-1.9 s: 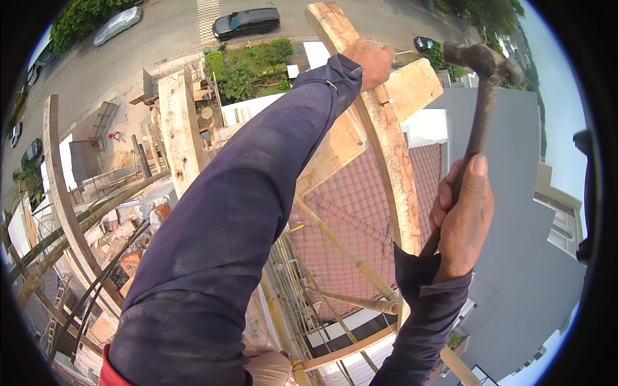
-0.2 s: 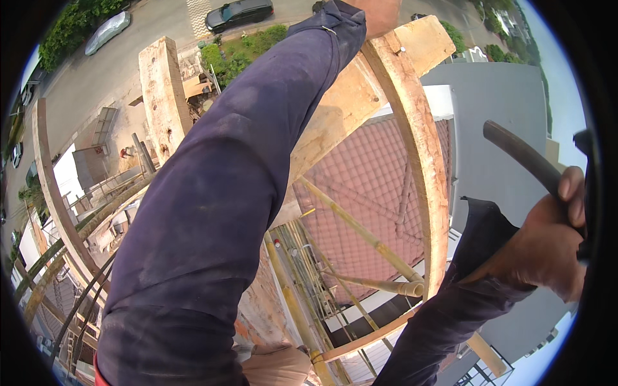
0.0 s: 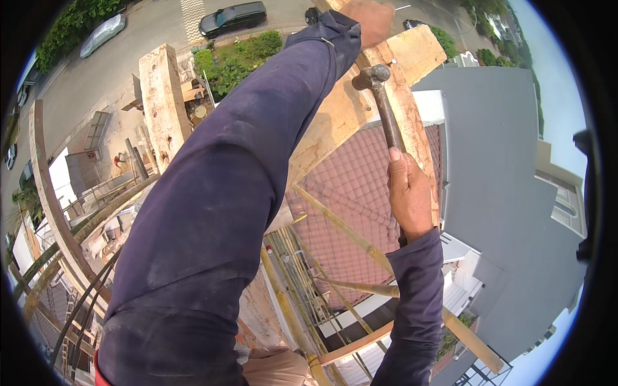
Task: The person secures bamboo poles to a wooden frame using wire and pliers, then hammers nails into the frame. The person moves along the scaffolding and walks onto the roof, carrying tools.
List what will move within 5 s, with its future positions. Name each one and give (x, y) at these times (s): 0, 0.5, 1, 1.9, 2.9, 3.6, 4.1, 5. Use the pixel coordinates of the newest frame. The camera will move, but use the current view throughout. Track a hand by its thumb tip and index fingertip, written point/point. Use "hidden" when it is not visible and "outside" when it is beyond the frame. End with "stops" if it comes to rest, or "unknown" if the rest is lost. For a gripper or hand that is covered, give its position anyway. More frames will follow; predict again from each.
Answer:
claw hammer with dark handle: (389, 130) (415, 197) (414, 170) (406, 208) (437, 135) (578, 216) (491, 156) (389, 140)
small metal nail: (402, 8) (385, 15) hidden hidden hidden hidden hidden hidden
left hand: (394, 16)/(388, 10) (390, 22)/(383, 21) (166, 385)/(161, 376) (36, 318)/(59, 338) (40, 326)/(61, 344) (39, 329)/(61, 348) (38, 324)/(60, 343) (37, 319)/(58, 339)
right hand: (397, 160)/(394, 178) (404, 218)/(393, 233) (409, 182)/(401, 185) (417, 201)/(393, 200) (438, 152)/(414, 172) (571, 243)/(533, 216) (490, 173)/(455, 183) (383, 143)/(375, 165)

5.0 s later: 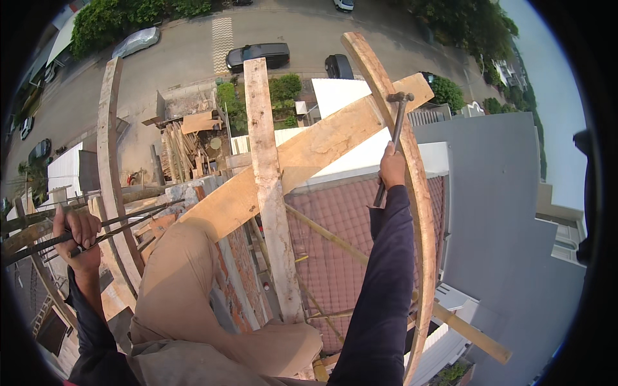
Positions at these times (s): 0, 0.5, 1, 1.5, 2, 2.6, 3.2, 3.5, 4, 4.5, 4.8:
claw hammer with dark handle: (394, 141) (309, 312) (298, 345) outside outside outside outside outside outside outside outside
left hand: (59, 209)/(74, 239) (61, 194)/(75, 224) (60, 166)/(70, 193) (60, 162)/(72, 182) (62, 155)/(73, 166) (57, 151)/(72, 159) (52, 172)/(69, 162) (57, 224)/(66, 213) outside unknown
right hand: (390, 141)/(385, 159) (301, 322)/(285, 326) (309, 334)/(300, 335) outside outside outside outside outside outside outside outside

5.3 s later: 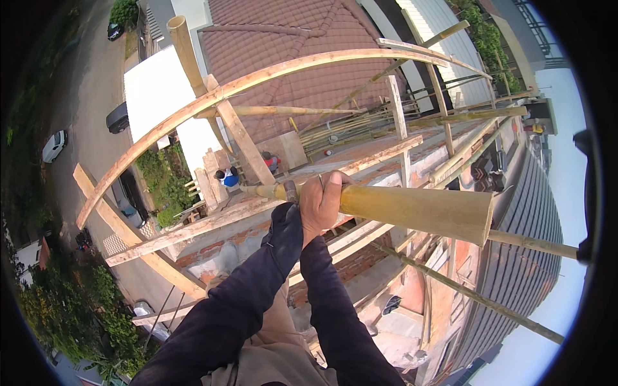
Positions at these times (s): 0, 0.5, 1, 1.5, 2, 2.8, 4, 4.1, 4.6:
claw hammer with dark handle: (291, 191) (305, 284) (321, 285) (336, 279) (322, 317) (394, 263) (415, 231) (413, 222) (372, 224)
left hand: (336, 175)/(347, 186) (313, 161)/(331, 174) (297, 165)/(304, 165) (277, 156)/(286, 158) (276, 154)/(284, 157) (240, 157)/(251, 181) (311, 197)/(314, 201) (382, 188)/(375, 199) (374, 213)/(371, 218)
right hand: (297, 211)/(301, 209) (302, 290)/(307, 288) (314, 296)/(316, 296) (330, 289)/(332, 289) (312, 325)/(314, 324) (388, 267)/(388, 269) (414, 228)/(411, 230) (413, 216)/(408, 218) (386, 208)/(382, 213)

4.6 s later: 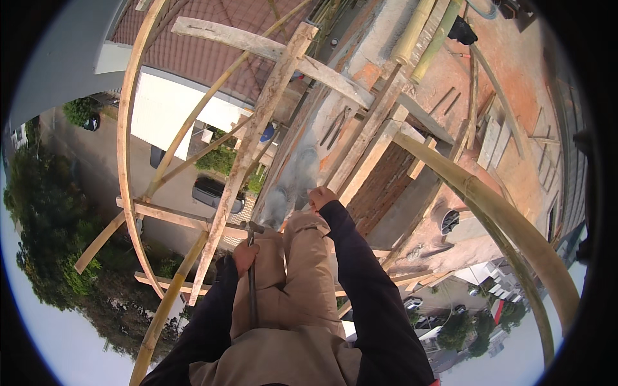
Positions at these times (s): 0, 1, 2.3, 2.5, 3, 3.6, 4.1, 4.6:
claw hammer with dark handle: (252, 268) (243, 266) (203, 208) (219, 172) (275, 58) outside outside outside
long-handled metal pincer pliers: (334, 128) (336, 169) (542, 245) (544, 249) (539, 249) (541, 249) (532, 122) (512, 73)
left hand: (258, 245)/(257, 252) (253, 251)/(250, 259) (210, 224)/(207, 220) (219, 198)/(218, 194) (272, 81)/(269, 79) outside (338, 6)/(330, 10) outside
right hand: (307, 191)/(310, 196) (333, 182)/(334, 182) (510, 248)/(527, 233) (516, 249)/(532, 235) (500, 252)/(506, 242) (506, 261)/(495, 262) (463, 159)/(464, 161) (503, 85)/(500, 86)

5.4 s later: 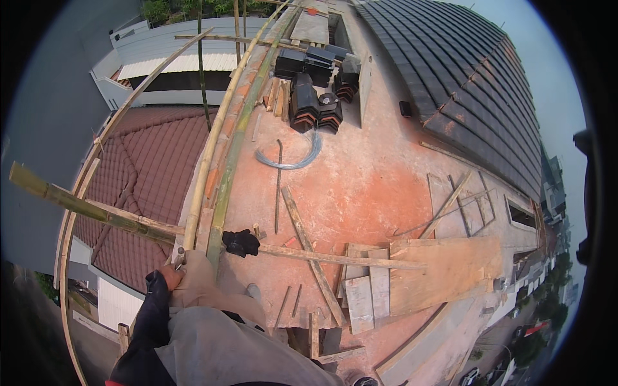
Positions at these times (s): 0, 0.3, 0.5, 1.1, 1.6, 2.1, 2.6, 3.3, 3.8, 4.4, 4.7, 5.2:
claw hammer with dark handle: (177, 265) (177, 274) (193, 278) (197, 243) (250, 249) (245, 229) (256, 232) (323, 157) (306, 173) (312, 152) (334, 139) (364, 98)
long-handled metal pincer pliers: (296, 300) (307, 300) (303, 287) (270, 342) (325, 325) hidden hidden (402, 222) (397, 185) (392, 157) (398, 147) (407, 120)
left hand: (184, 271)/(176, 269) (185, 274)/(182, 280) (194, 289)/(189, 286) (201, 251)/(196, 254) (240, 263)/(244, 261) (252, 242)/(243, 246) (243, 256)/(244, 252) (327, 156)/(322, 161) (300, 176)/(297, 178) (315, 157)/(313, 156) (334, 146)/(332, 147) (362, 102)/(361, 102)
right hand: (305, 355)/(306, 359) (299, 311)/(306, 314) (293, 296)/(299, 300) (274, 343)/(273, 349) (310, 327)/(311, 331) (335, 315)/(335, 319) (342, 284)/(342, 287) (392, 224)/(394, 229) (380, 226)/(380, 229) (391, 164)/(393, 165) (395, 151)/(397, 153) (406, 137)/(407, 139)

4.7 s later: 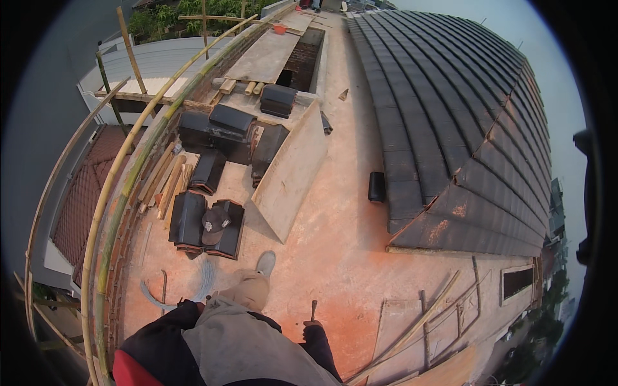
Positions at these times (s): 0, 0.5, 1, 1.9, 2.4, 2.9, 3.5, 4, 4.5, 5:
claw hammer with dark handle: (208, 300) (272, 217) (321, 221) (289, 257) (270, 278) (252, 291) (191, 255) (114, 260) (132, 309) (126, 358)
long-handled metal pincer pliers: (313, 313) (344, 263) (373, 210) (281, 247) (238, 293) (233, 330) outside outside outside outside
left hand: (201, 316)/(202, 312) (263, 232)/(264, 229) (332, 194)/(327, 208) (259, 250)/(267, 250) (233, 302)/(239, 296) (227, 334)/(229, 334) outside unknown
right hand: (303, 323)/(307, 324) (332, 297)/(335, 300) (369, 220)/(371, 221) (291, 239)/(295, 249) (275, 281)/(270, 284) (256, 291)/(256, 294) (187, 255)/(189, 259) (115, 270)/(120, 270) (139, 316)/(140, 310) (131, 363)/(132, 361)

